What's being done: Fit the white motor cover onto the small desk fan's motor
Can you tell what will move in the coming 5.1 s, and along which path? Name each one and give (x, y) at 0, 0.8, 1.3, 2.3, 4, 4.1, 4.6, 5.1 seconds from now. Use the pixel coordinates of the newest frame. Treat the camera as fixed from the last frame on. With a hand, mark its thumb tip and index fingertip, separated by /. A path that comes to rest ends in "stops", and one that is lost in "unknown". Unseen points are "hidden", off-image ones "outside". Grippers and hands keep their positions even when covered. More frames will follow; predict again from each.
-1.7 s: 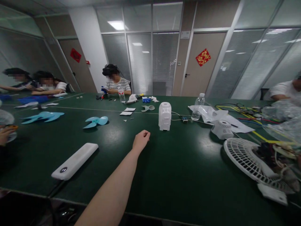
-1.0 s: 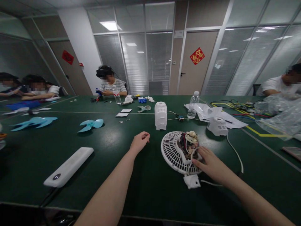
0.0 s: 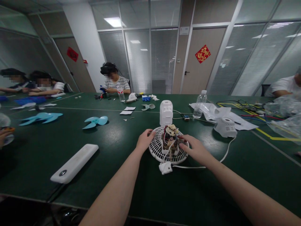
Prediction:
white desk fan head with grille and motor: (169, 145) (169, 144) (169, 144) (169, 147) (174, 153) stops
white vented motor cover: (166, 110) (165, 110) (170, 102) (184, 128) (172, 135) stops
right hand: (180, 143)/(178, 137) (163, 114)/(166, 102) (167, 108)/(174, 96) (185, 139)/(199, 120) (179, 148)/(183, 128) (179, 148)/(183, 128) stops

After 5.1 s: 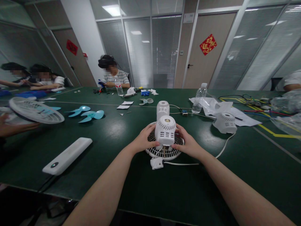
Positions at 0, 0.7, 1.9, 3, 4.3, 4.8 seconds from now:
white desk fan head with grille and motor: (164, 149) (164, 149) (164, 150) (162, 148) (188, 159) (266, 174)
white vented motor cover: (166, 130) (166, 130) (166, 130) (166, 130) (201, 142) (290, 162)
left hand: (159, 143)/(159, 125) (159, 143)/(159, 125) (158, 144)/(158, 124) (159, 145)/(159, 126) (139, 125)/(140, 124) (140, 125)/(141, 124)
right hand: (172, 145)/(175, 123) (170, 145)/(174, 122) (171, 146)/(174, 124) (169, 148)/(174, 123) (205, 164)/(204, 149) (293, 187)/(291, 179)

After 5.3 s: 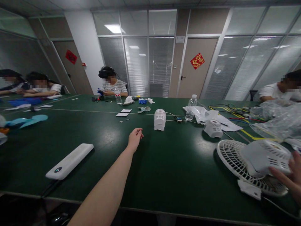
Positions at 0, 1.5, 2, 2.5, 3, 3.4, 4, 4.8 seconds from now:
white desk fan head with grille and motor: (245, 168) (245, 168) (210, 158) (183, 150) (162, 143) (157, 143) (158, 143) (160, 144)
white vented motor cover: (266, 159) hidden (212, 123) stops
left hand: (142, 130)/(142, 129) (141, 130)/(142, 129) (143, 130)/(143, 135) (145, 131)/(146, 134) (146, 134)/(148, 130) stops

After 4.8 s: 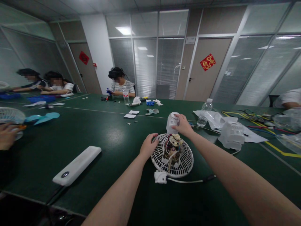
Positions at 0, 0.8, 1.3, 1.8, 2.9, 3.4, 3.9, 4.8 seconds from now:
white desk fan head with grille and motor: (173, 154) (173, 154) (174, 158) (180, 165) (178, 162) stops
white vented motor cover: (173, 123) (197, 117) (184, 141) (177, 142) stops
left hand: (157, 140)/(158, 134) (158, 140)/(160, 135) (159, 139)/(159, 134) (176, 156)/(169, 132) (174, 158)/(169, 135) (173, 157)/(168, 136) stops
right hand: (173, 126)/(175, 115) (195, 128)/(209, 115) (187, 151)/(198, 133) (184, 155)/(192, 136) (184, 158)/(187, 136) (185, 159)/(188, 137) (185, 159)/(187, 137) (186, 157)/(185, 142)

